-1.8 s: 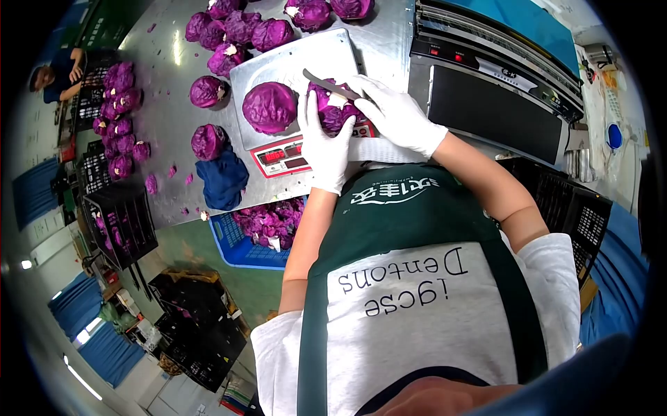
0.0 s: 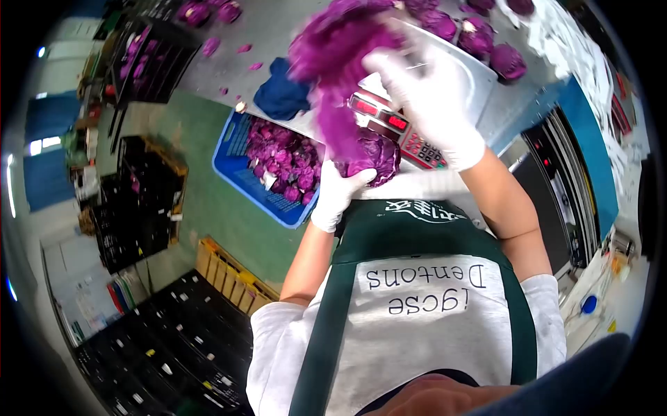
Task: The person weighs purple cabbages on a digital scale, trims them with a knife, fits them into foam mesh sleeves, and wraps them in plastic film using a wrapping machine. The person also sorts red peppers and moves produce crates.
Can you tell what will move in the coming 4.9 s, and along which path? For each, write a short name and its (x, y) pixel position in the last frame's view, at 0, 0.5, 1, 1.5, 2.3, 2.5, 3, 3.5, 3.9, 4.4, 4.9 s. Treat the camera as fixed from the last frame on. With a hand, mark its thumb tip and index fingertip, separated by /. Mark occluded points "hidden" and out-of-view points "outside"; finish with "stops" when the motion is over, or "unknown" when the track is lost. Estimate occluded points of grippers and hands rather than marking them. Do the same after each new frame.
curved knife with wooden handle: hidden (281, 171) (281, 138) (256, 110) (211, 92) (228, 116) (271, 176) (285, 164) (406, 153) (492, 138) (490, 124)
ragged-leaved purple cabbage: (369, 158) (293, 175) (277, 167) (264, 172) (260, 178) (240, 180) (233, 176) (244, 192) (376, 117) (483, 101) (459, 92)
round purple cabbage: (408, 72) (408, 72) (408, 72) (408, 72) (408, 72) (408, 72) (408, 72) (408, 72) (408, 72) (410, 72) (361, 44)
white foam mesh sleeve: (412, 185) (338, 185) (310, 181) (296, 191) (317, 217) (250, 239) (242, 243) (249, 241) (285, 222) (359, 158) (352, 133)
purple cabbage leaf: hidden hidden hidden (252, 159) (196, 136) hidden hidden hidden hidden hidden hidden
left hand: (376, 172)/(353, 135) (316, 188)/(283, 152) (297, 184)/(275, 144) (275, 184)/(264, 156) (239, 186)/(257, 162) (231, 185)/(252, 159) (224, 192)/(243, 155) (245, 200)/(259, 181) (358, 142)/(357, 110) (410, 87)/(393, 54) (373, 49)/(350, 34)
right hand: (385, 67)/(378, 50) (303, 173)/(281, 164) (284, 167)/(281, 157) (263, 150)/(260, 146) (222, 122)/(218, 107) (240, 180)/(232, 168) (266, 194)/(267, 184) (256, 155)/(254, 143) (382, 130)/(387, 103) (485, 109)/(491, 101) (458, 99)/(471, 85)

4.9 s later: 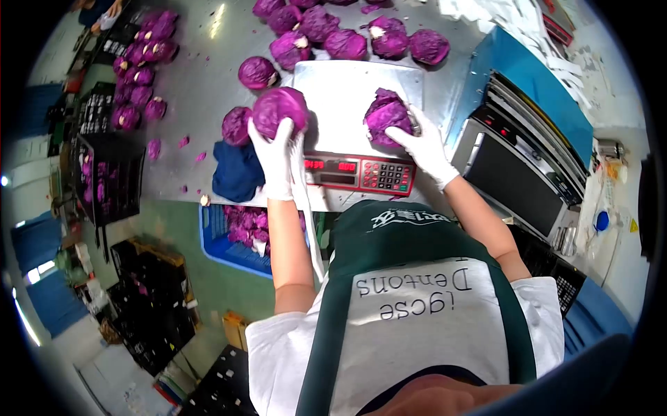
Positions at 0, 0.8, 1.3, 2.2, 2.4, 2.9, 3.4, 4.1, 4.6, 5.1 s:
curved knife with wooden handle: (430, 137) (419, 117) (424, 123) (431, 112) (426, 98) (411, 104) (415, 114) (415, 116) (417, 116) (420, 119)
ragged-leaved purple cabbage: (389, 120) (388, 120) (399, 116) (404, 113) (406, 108) (392, 114) stops
round purple cabbage: (279, 112) (265, 132) stops
smooth purple cabbage: (428, 47) (428, 47) (428, 47) (365, 37) (334, 85) (339, 111) (334, 108) (263, 88) (263, 89) (273, 96)
white foam mesh sleeve: (306, 208) (275, 196) (359, 81) (304, 105) (281, 167) (307, 194) (317, 203) (247, 174) (258, 169) (310, 95)
left hand: (289, 120)/(263, 109) (267, 136)/(243, 118) (419, 39)/(409, 11) (378, 61)/(363, 15) (351, 111)/(331, 57) (348, 138)/(317, 83) (333, 111)/(322, 94) (270, 100)/(248, 73) (269, 106)/(245, 80) (331, 13)/(311, 8)
right hand: (390, 130)/(398, 103) (390, 129)/(398, 104) (403, 127)/(410, 105) (411, 121)/(414, 101) (408, 123)/(420, 98) (400, 133)/(409, 99) (393, 127)/(401, 99) (394, 129)/(405, 101) (395, 131)/(410, 102) (397, 133)/(409, 102)

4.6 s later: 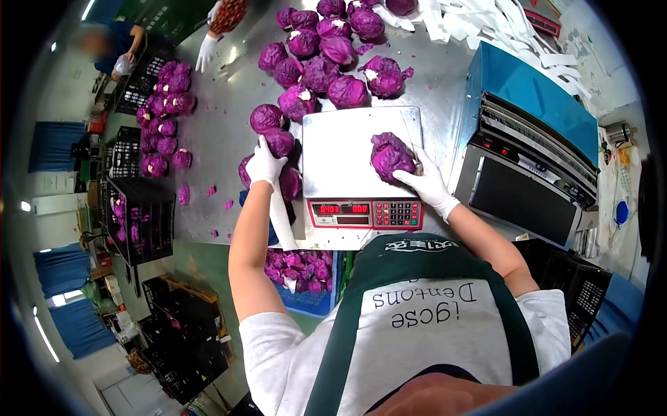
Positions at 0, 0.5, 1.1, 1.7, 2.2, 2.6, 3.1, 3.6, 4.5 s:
curved knife with wooden handle: (415, 156) (418, 157) (413, 143) (430, 155) (327, 263) (320, 267) (302, 279) (285, 290) hidden
wrinkled purple cabbage: (337, 49) (337, 49) (368, 38) (296, 151) (344, 285) (339, 291) (324, 300) (314, 298) (302, 236)
white foam mesh sleeve: (280, 216) (319, 148) (371, 100) (328, 181) hidden hidden hidden hidden (335, 276)
left hand: (285, 159)/(260, 136) (325, 67)/(307, 62) (374, 46)/(352, 35) (331, 165)/(281, 124) (366, 290)/(334, 254) (360, 299)/(326, 267) (344, 303)/(309, 287) (334, 298)/(301, 279) (318, 244)/(288, 216)
right hand: (395, 174)/(407, 142) (397, 176)/(407, 143) (401, 172)/(405, 140) (408, 168)/(418, 137) (350, 283)/(341, 251) (340, 279)/(339, 267) (281, 274)/(276, 269) (307, 295)/(304, 280) (350, 191)/(347, 177)

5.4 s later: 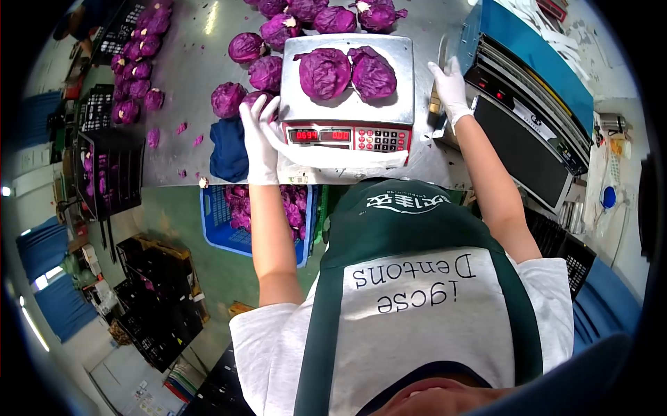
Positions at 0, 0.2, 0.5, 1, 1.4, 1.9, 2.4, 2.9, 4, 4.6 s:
ragged-leaved purple cabbage: (373, 74) (373, 74) (373, 74) (373, 74) (373, 74) (373, 74) (373, 74) (373, 74) (378, 84) (373, 89)
wrinkled purple cabbage: (324, 74) (324, 74) (324, 74) (324, 74) (324, 74) (324, 74) (324, 74) (324, 74) (328, 83) (318, 92)
white foam mesh sleeve: (333, 157) (283, 119) (417, 187) (432, 176) (450, 141) (414, 149) (397, 107) (354, 83) (350, 83) (347, 91)
left hand: (241, 107)/(265, 96) (251, 138)/(280, 113) (311, 121)/(325, 103) (357, 114)/(391, 110) (365, 141)/(395, 137) (376, 148)/(412, 142) (345, 113)/(343, 113) (301, 62)/(309, 62) (324, 115)/(333, 106) (330, 104)/(283, 79)
right hand: (429, 62)/(443, 55) (400, 84)/(398, 67) (357, 163)/(354, 140) (426, 92)/(417, 90) (421, 122)/(394, 116) (464, 87)/(443, 86) (438, 92)/(441, 87) (393, 72)/(386, 63) (379, 117)/(364, 98) (368, 116)/(391, 72)

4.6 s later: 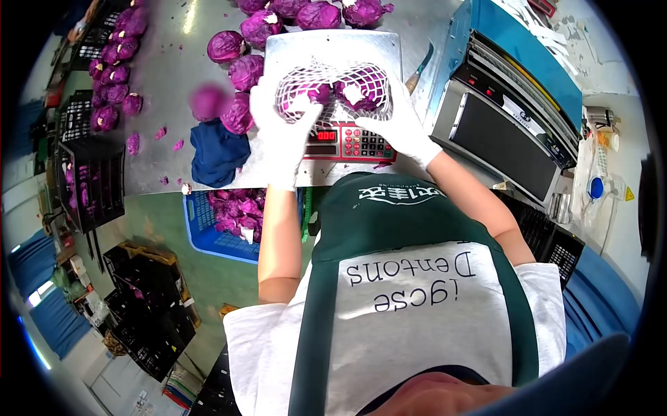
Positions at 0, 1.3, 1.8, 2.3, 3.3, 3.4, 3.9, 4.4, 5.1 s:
ragged-leaved purple cabbage: (362, 89) (354, 100) (544, 63) (550, 80) (537, 73) (546, 73) (546, 73) (546, 73) (575, 108)
wrinkled purple cabbage: (304, 95) (304, 91) (548, 24) (567, 67) (547, 46) (548, 46) (548, 46) (548, 46) (564, 87)
white foam mesh sleeve: (333, 92) (326, 96) (544, 40) (557, 73) (543, 59) (545, 60) (545, 60) (545, 60) (570, 97)
clear plastic film: hidden hidden hidden hidden hidden hidden (542, 102) (548, 58) (568, 94)
left hand: (316, 106)/(266, 81) (297, 91)/(267, 84) (550, 21)/outside (559, 49)/(553, 45) (542, 49)/(533, 23) (540, 49)/(537, 31) (512, 75)/(515, 77) (538, 2)/outside (548, 64)/(562, 82)
right hand: (357, 118)/(381, 70) (349, 107)/(354, 89) (548, 67)/(549, 74) (567, 96)/(562, 98) (561, 63)/(564, 58) (575, 79)/(579, 70) (564, 130)/(561, 128) (577, 68)/(573, 55) (581, 121)/(573, 88)

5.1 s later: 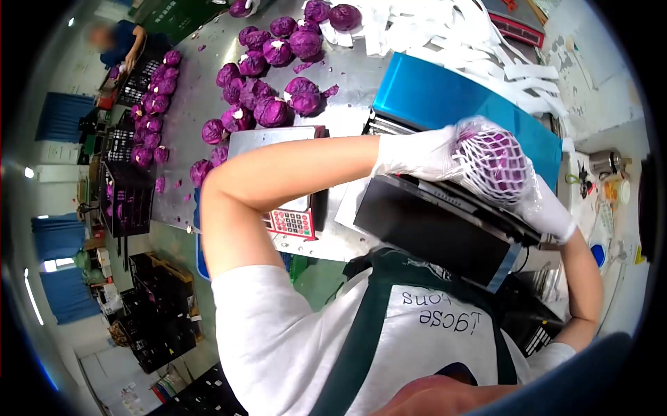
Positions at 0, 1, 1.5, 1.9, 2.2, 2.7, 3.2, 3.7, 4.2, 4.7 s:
ragged-leaved purple cabbage: (502, 179) (405, 279) (394, 291) (401, 292) (398, 328) (388, 348) (381, 343) (451, 368) (519, 322) hidden
wrinkled purple cabbage: (486, 152) (424, 251) (414, 260) (421, 259) (401, 303) (347, 324) (348, 323) (477, 343) (536, 326) hidden
white foam mesh sleeve: (493, 164) (414, 266) (403, 275) (411, 277) (401, 315) (371, 338) (371, 334) (468, 358) (527, 324) hidden
clear plastic film: (492, 161) (418, 264) (401, 271) (415, 278) (428, 324) (380, 320) (372, 330) (470, 356) (527, 324) hidden
left hand: (465, 125)/(489, 145) (365, 227)/(372, 240) (334, 223)/(337, 225) (418, 269)/(424, 276) (443, 310)/(461, 306) (377, 326)/(400, 319) (367, 339)/(389, 320) (432, 388)/(443, 392) (466, 346)/(477, 337) (307, 249)/(311, 235)
right hand: (502, 198)/(498, 150) (457, 298)/(450, 294) (471, 298)/(466, 297) (444, 294)/(440, 304) (492, 352)/(484, 352) (399, 264)/(403, 256) (386, 294)/(372, 291) (487, 355)/(483, 342) (534, 324)/(531, 331) (568, 310)/(572, 309)

